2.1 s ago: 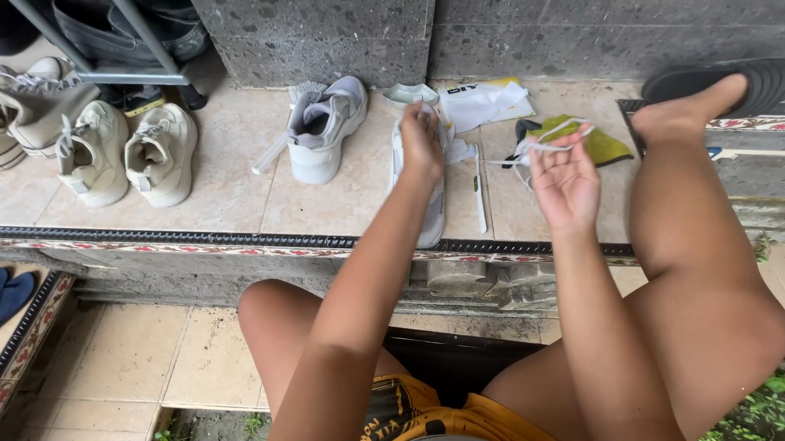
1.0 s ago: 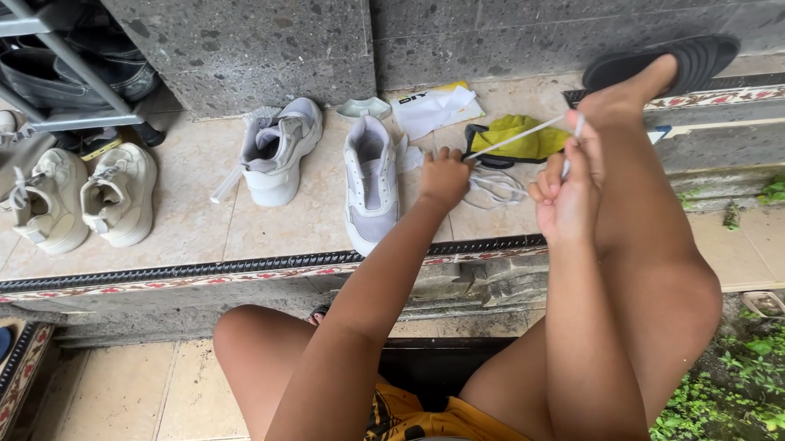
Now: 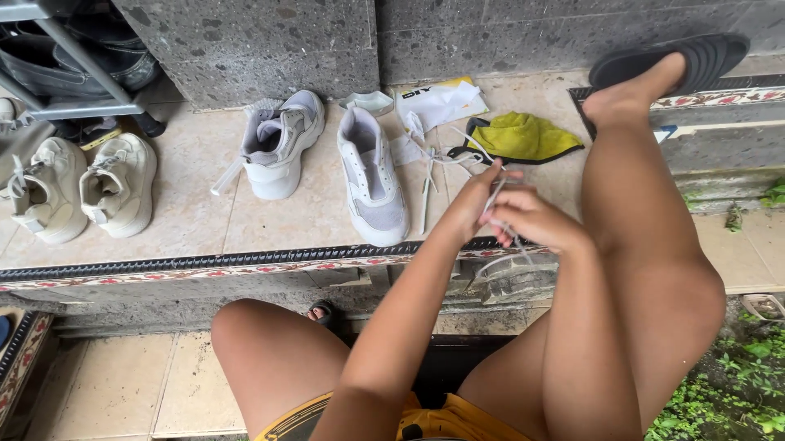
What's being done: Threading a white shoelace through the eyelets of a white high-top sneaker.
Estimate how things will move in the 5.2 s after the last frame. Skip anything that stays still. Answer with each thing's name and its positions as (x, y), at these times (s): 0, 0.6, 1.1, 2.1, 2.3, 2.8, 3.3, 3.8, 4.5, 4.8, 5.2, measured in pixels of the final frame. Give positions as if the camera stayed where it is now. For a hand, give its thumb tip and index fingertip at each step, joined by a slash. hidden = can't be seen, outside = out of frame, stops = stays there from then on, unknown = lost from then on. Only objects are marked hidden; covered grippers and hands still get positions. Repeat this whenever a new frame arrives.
white shoelace: (497, 202) (466, 261) (453, 216) (362, 216) (366, 230) (432, 277) (436, 263) (416, 275) (416, 282) stops
left hand: (496, 163)/(526, 173) (337, 195)/(330, 162) (460, 287)/(464, 281) (209, 227)/(215, 228) (207, 228)/(213, 229) (388, 206)/(377, 185) (400, 216)/(366, 177) (394, 224)/(381, 202) (378, 217)/(386, 203) (378, 214)/(385, 200) (382, 212)/(387, 201)
right hand: (490, 212)/(482, 222) (513, 158)/(492, 181) (472, 174)/(443, 162) (498, 180)/(496, 172) (523, 174)/(518, 165) (422, 188)/(416, 176) (407, 196)/(399, 184) (401, 208)/(401, 206) (396, 210)/(391, 209) (402, 209)/(392, 205) (398, 208)/(399, 190)

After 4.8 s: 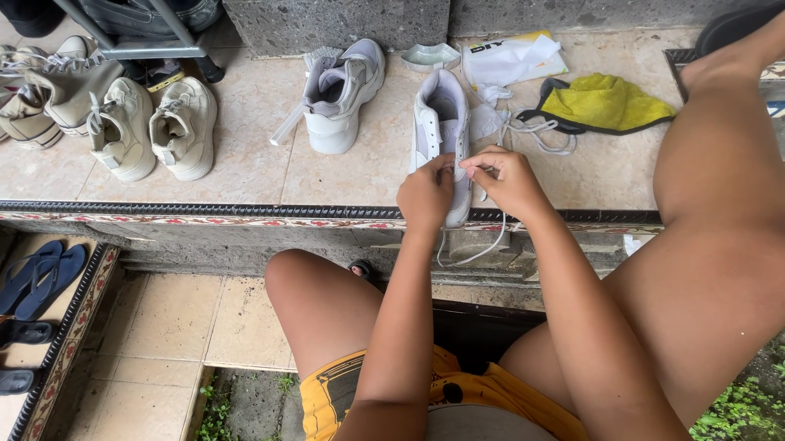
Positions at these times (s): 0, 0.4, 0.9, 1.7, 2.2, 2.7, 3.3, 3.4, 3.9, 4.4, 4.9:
white shoelace: (485, 251) (480, 250) (479, 249) (480, 243) (476, 242) (379, 155) (353, 168) (337, 174) (435, 172) stops
left hand: (443, 176)/(452, 161) (448, 174)/(455, 162) (449, 173)/(453, 161) (447, 172)/(454, 157) (442, 165)/(435, 163) (338, 160)/(335, 171) (259, 194)/(258, 223) (234, 202)/(227, 224) (423, 147)/(413, 129) (439, 150)/(412, 145) (423, 150)/(415, 146)
right hand: (471, 172)/(461, 166) (465, 171)/(468, 151) (473, 169)/(470, 153) (470, 166)/(456, 150) (458, 166)/(454, 141) (456, 164)/(458, 140) (457, 165)/(455, 142) (457, 165)/(452, 142) (453, 149)/(440, 143) (459, 169)/(446, 159) (450, 165)/(440, 160)

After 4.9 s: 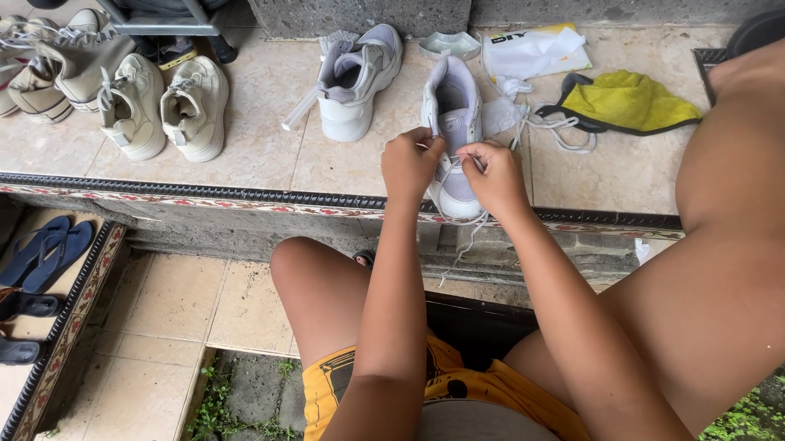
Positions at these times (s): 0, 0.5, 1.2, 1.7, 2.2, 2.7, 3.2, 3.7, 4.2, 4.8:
white shoelace: (456, 165) (453, 163) (449, 169) (443, 164) (444, 167) (439, 160) (377, 165) (424, 178) (420, 159) (325, 170)
left hand: (439, 141)/(431, 136) (434, 143)/(431, 138) (443, 169)/(437, 156) (430, 151)/(432, 158) (427, 152)/(425, 163) (414, 153)/(418, 160) (246, 175)/(251, 177) (431, 169)/(423, 166) (399, 149)/(402, 173) (181, 206)/(208, 232)
right hand: (466, 157)/(456, 152) (463, 154)/(454, 154) (455, 162)/(448, 159) (459, 156)/(443, 155) (459, 187)/(455, 153) (466, 160)/(457, 134) (494, 144)/(473, 135) (495, 153)/(485, 142) (438, 205)/(439, 151) (437, 198)/(444, 149)

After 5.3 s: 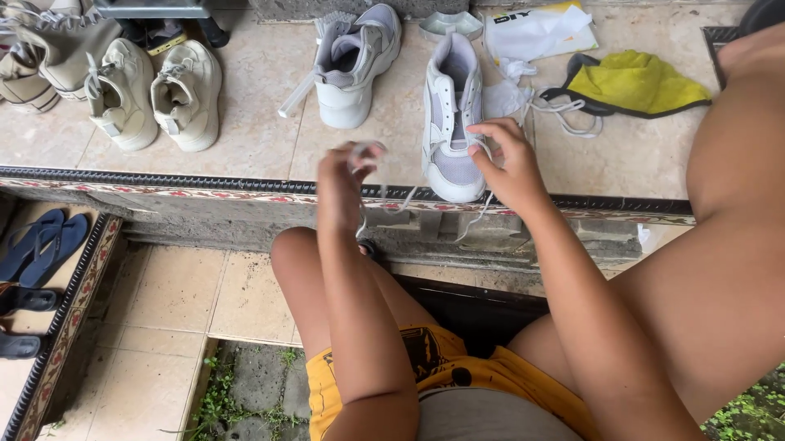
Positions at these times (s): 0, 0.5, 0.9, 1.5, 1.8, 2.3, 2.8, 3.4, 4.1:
white shoelace: (415, 184) (440, 149) (448, 151) (494, 136) (497, 152) (487, 148) (497, 141) (487, 154) (478, 143)
left hand: (354, 151)/(365, 164) (435, 180)/(424, 171) (449, 155)/(436, 137) (482, 178)/(449, 122) (481, 174)/(447, 124) (490, 200)/(449, 128) (487, 196)/(449, 124) (488, 196)/(449, 125) (455, 156)/(450, 134)
right hand: (472, 149)/(468, 128) (483, 149)/(479, 137) (478, 147)/(478, 137) (525, 132)/(514, 134) (507, 128)/(504, 138) (488, 142)/(489, 144) (504, 143)/(502, 141) (489, 160)/(492, 168) (493, 140)/(491, 139)

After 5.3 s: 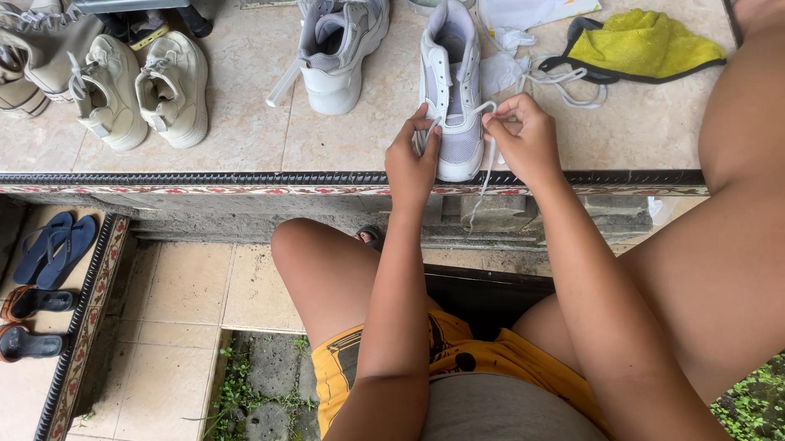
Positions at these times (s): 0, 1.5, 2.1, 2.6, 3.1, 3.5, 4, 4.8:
white shoelace: (476, 114) (464, 131) (473, 114) (472, 114) (447, 144) (457, 134) (476, 125) (457, 122)
left hand: (438, 130)/(436, 125) (440, 140)/(439, 146) (294, 122)/(313, 111) (187, 177)/(192, 160) (447, 116)/(468, 116) (441, 119)/(465, 122) (445, 125)/(437, 116) (435, 118)/(427, 104)
right hand: (489, 117)/(495, 114) (483, 134)/(483, 142) (716, 41)/(695, 62) outside (468, 156)/(465, 146) (469, 150)/(473, 132) (503, 98)/(507, 83) (448, 120)/(443, 115)

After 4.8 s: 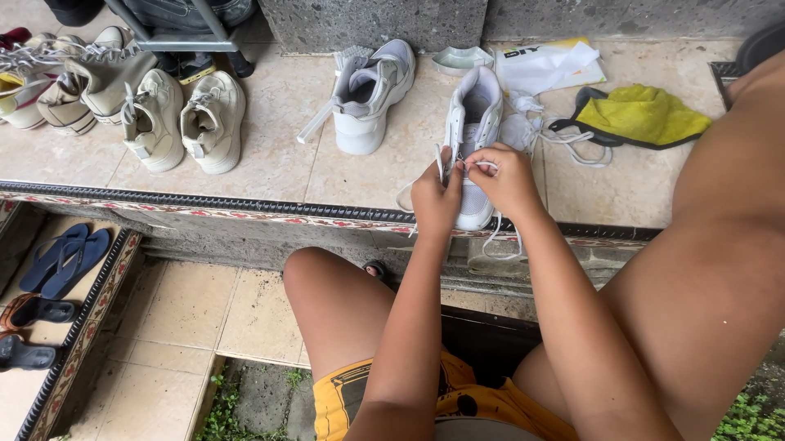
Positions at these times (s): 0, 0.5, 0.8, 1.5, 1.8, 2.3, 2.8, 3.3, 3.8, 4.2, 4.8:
white and lavender sneaker: (472, 147) (474, 147) (471, 146) (463, 148) (463, 148) (463, 148) (463, 148) (463, 151) (459, 142) stops
white shoelace: (476, 172) (474, 167) (469, 164) (433, 153) (434, 163) (460, 162) (427, 175) (366, 157) (367, 154) (404, 165) (437, 149)
left hand: (457, 166)/(450, 153) (463, 168)/(449, 152) (457, 160)/(451, 150) (340, 148)/(342, 152) (274, 171)/(275, 175) (431, 156)/(416, 126) (439, 158)/(427, 135) (284, 147)/(270, 148) (310, 148)/(317, 140) (423, 140)/(386, 131) (367, 171)/(344, 181)
right hand: (468, 168)/(464, 164) (470, 161)/(465, 160) (465, 158)/(461, 154) (499, 155)/(495, 144) (542, 139)/(544, 131) (514, 151)/(519, 139) (437, 205)/(430, 181) (439, 205)/(464, 158) (465, 197)/(495, 154) (456, 195)/(439, 180) (506, 161)/(504, 158)

